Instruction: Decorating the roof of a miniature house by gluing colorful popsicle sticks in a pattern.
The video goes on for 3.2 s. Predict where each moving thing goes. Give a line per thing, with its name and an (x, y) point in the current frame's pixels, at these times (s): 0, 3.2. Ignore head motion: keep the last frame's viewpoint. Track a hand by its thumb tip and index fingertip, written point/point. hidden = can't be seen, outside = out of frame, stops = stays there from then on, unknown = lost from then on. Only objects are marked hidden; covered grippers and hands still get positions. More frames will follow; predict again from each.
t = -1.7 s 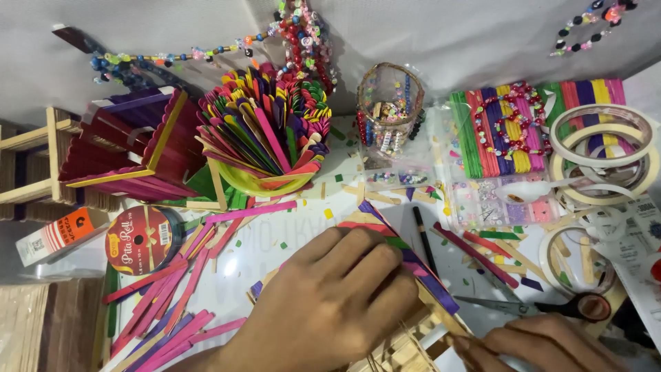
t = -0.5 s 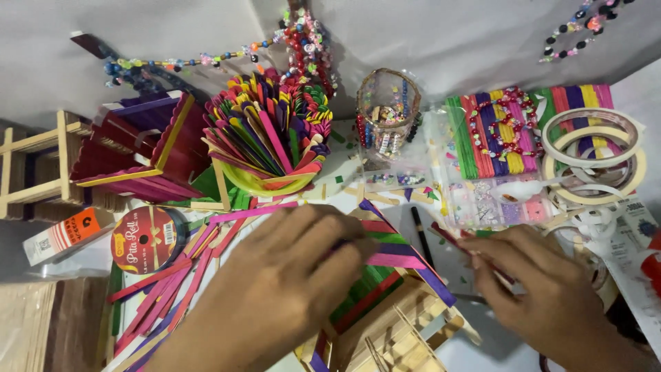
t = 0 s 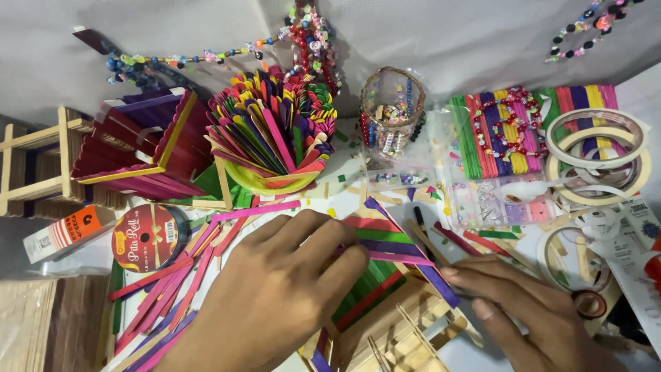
pink popsicle stick with cut tip: (387, 256) (346, 192)
left hand: (354, 253)/(347, 261) (327, 202)/(320, 196)

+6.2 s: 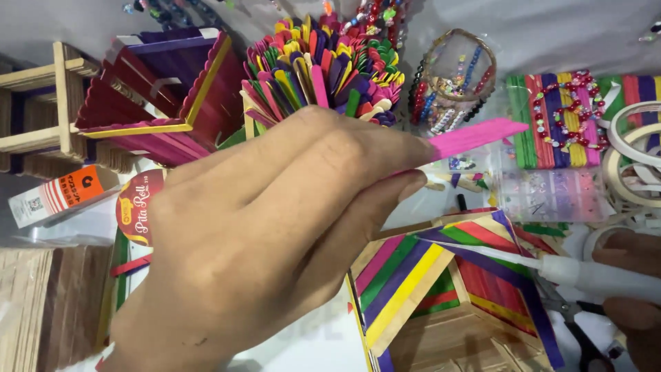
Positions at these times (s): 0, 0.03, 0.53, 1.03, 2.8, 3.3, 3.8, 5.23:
pink popsicle stick with cut tip: (439, 147) (438, 148) (437, 155) (437, 193) hidden (294, 111) (320, 127) (529, 292)
white glue bottle with thin nozzle: (589, 277) (589, 278) (623, 259) outside (607, 280) (604, 291) (602, 283) (580, 196)
left hand: (378, 178)/(387, 164) (378, 178)/(387, 164) (376, 192)/(389, 174) (410, 217)/(435, 180) unknown

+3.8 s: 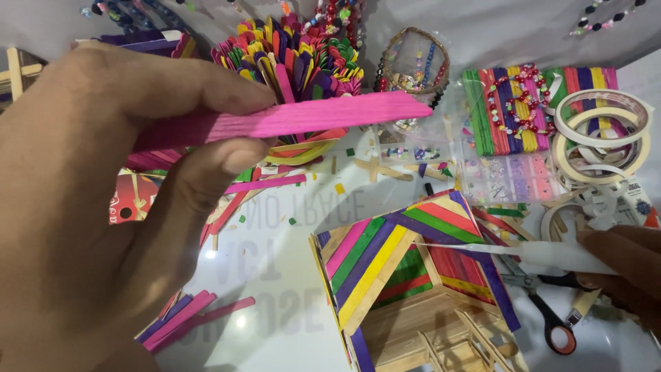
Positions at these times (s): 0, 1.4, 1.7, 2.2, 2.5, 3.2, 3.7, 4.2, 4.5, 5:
pink popsicle stick with cut tip: (284, 119) (484, 261) (472, 264) (451, 254) (438, 256) (438, 256) (441, 255) (440, 258) (439, 256) (433, 252)
white glue bottle with thin nozzle: (560, 257) (535, 179) stops
left hand: (156, 143)/(190, 110) (467, 254)/(454, 245) (478, 265)/(441, 257) (378, 233)/(370, 212) (344, 222)/(360, 193) (351, 238)/(377, 219) (373, 226)/(352, 227) (375, 231)/(373, 213) (332, 219)/(354, 228) (322, 246)/(353, 229)
right hand: (597, 270)/(580, 230) (607, 264)/(614, 270) (512, 294)/(521, 263) (522, 299)/(495, 260) (509, 301)/(489, 266) (505, 296)/(488, 272) (496, 296)/(495, 266) (497, 302)/(494, 278) (494, 301)/(487, 272) (488, 293)/(472, 272)

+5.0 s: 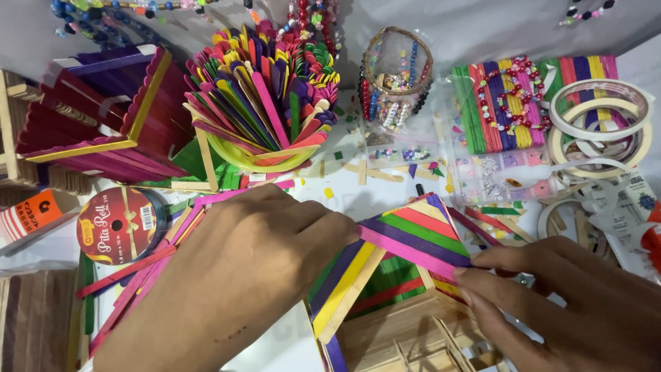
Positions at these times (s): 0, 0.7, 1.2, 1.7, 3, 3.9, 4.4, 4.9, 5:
pink popsicle stick with cut tip: (418, 257) (418, 258) (419, 258) (420, 260) (420, 265) (435, 279) (429, 279) (425, 280) (423, 282)
miniature popsicle stick house: (399, 289) (399, 289) (396, 290) (397, 292) (396, 296) (404, 305) (398, 306) (394, 304) (391, 304)
left hand: (306, 254)/(336, 237) (317, 263)/(325, 253) (370, 216)/(373, 230) (374, 232)/(376, 235) (381, 233)/(373, 243) (386, 243)/(376, 247) (383, 242)/(374, 246) (381, 240)/(378, 239) (379, 241)/(377, 238)
right hand: (478, 298)/(460, 277) (477, 295)/(445, 267) (466, 301)/(439, 267) (454, 293)/(435, 263) (447, 286)/(442, 284) (495, 298)/(489, 278) (485, 312)/(485, 300) (484, 315)/(481, 305) (481, 317)/(477, 309)

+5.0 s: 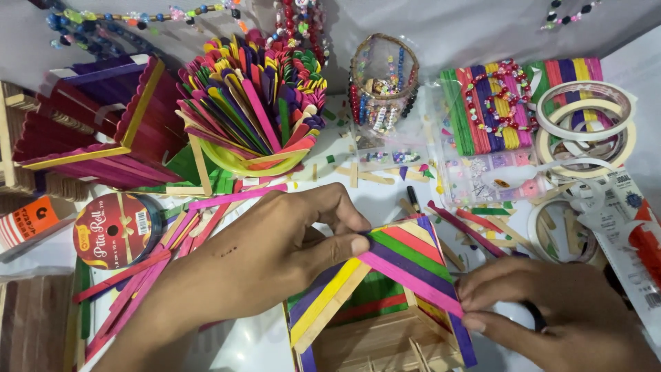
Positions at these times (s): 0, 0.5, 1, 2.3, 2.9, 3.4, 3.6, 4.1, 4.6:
pink popsicle stick with cut tip: (411, 283) (400, 278) (409, 284) (408, 291) (407, 294) (407, 296) (375, 272) stops
miniature popsicle stick house: (378, 305) (377, 303) (376, 301) (370, 310) (370, 310) (369, 309) (366, 312) (372, 303) (358, 297)
left hand: (365, 243)/(364, 240) (342, 215)/(364, 240) (366, 248)/(362, 244) (375, 247)/(381, 239) (382, 252)/(378, 244) (385, 259)/(395, 225) (379, 261)/(390, 226) (372, 252)/(389, 222) (353, 241)/(339, 242)
right hand: (469, 317)/(466, 309) (465, 313)/(457, 306) (463, 311)/(453, 294) (442, 296)/(443, 292) (441, 304)/(444, 296) (440, 295)/(438, 290) (473, 305)/(439, 295) (539, 292)/(511, 238) (518, 225)/(526, 202)

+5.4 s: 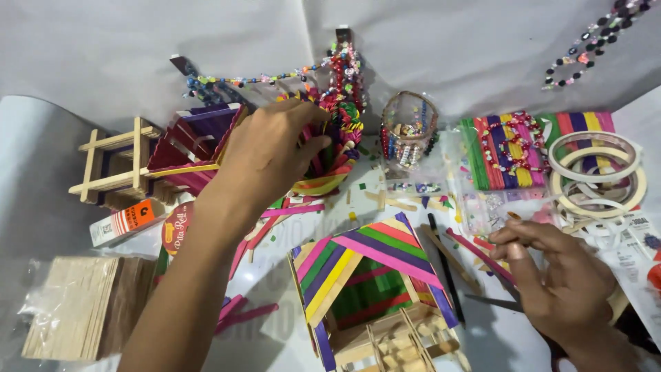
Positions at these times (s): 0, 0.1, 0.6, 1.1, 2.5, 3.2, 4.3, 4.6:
purple popsicle stick: hidden hidden hidden hidden (448, 254) (427, 270) (428, 273) (419, 269)
left hand: (323, 140)/(321, 120) (322, 138)/(329, 138) (314, 126)/(328, 121) (331, 131)/(322, 127) (429, 197)/(428, 199) (413, 219)/(410, 212) (406, 216)/(394, 222) (397, 212)/(387, 221)
right hand: (516, 251)/(514, 222) (511, 255)/(512, 225) (506, 251)/(510, 225) (505, 255)/(512, 229) (499, 312)/(482, 278) (445, 340)/(451, 324) (454, 335)/(456, 322) (441, 326)/(447, 316)

